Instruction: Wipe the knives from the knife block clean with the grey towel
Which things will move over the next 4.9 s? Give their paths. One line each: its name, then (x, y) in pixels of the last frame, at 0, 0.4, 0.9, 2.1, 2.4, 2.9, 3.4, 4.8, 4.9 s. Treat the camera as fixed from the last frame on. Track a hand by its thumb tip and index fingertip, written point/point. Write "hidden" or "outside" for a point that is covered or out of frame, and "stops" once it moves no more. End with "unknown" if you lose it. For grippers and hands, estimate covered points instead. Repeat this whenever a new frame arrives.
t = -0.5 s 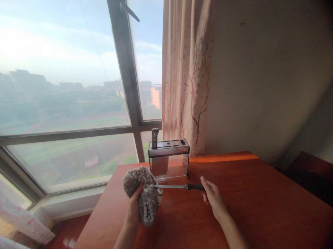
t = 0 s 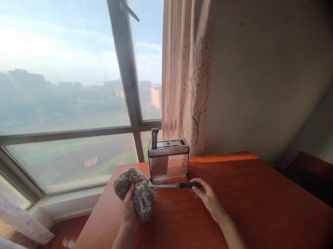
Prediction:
grey fluffy towel: (137, 192) (140, 193) (145, 191) (156, 192) (158, 193) (146, 193) (149, 197) (161, 203) (160, 203)
black-handled sharpening steel: (174, 185) (176, 187) (179, 184) (160, 187) (159, 185) (163, 189) (166, 189) (173, 179) (171, 179)
left hand: (136, 186)/(138, 183) (139, 186)/(143, 182) (145, 190)/(141, 194) (158, 187)/(155, 182) (154, 189)/(156, 185) (139, 185)/(142, 180) (144, 188)/(147, 183) (160, 184)/(160, 181) (157, 184)/(157, 180)
right hand: (194, 187)/(192, 183) (199, 179)/(196, 190) (205, 178)/(201, 181) (184, 195)/(178, 191) (185, 193)/(180, 189) (188, 194)/(183, 189) (192, 186)/(187, 186) (197, 184)/(193, 181) (196, 186)/(192, 182)

